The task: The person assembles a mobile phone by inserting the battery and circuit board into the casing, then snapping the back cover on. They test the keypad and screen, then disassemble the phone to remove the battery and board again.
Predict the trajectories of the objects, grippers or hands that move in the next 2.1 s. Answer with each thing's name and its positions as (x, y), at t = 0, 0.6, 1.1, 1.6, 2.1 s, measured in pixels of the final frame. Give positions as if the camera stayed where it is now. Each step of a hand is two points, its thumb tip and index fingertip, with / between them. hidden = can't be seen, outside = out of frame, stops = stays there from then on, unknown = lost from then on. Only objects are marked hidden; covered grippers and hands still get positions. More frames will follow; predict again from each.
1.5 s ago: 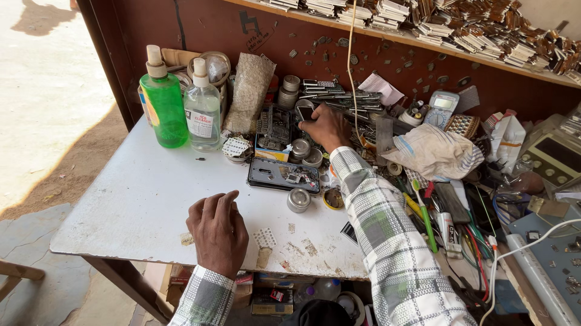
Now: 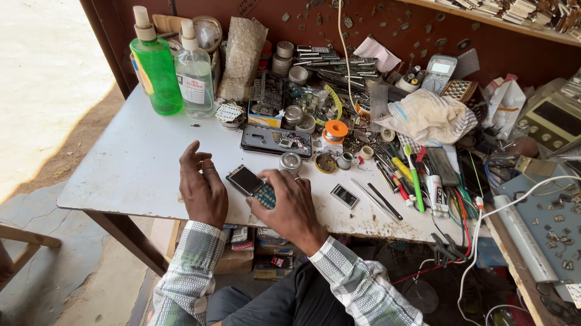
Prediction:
keypad phone body with circuit board and screen: (253, 187) (275, 169) (258, 161) (257, 163) (251, 164)
black phone casing: hidden hidden (260, 161) (259, 163) (286, 143)
left hand: (205, 161)/(196, 142) (263, 168)/(236, 143) (249, 161)/(243, 150) (237, 161)/(249, 145) (232, 160)/(244, 143)
right hand: (251, 202)/(262, 176) (271, 191)/(298, 154) (277, 191)/(272, 173) (266, 198)/(278, 159) (294, 175)/(303, 144)

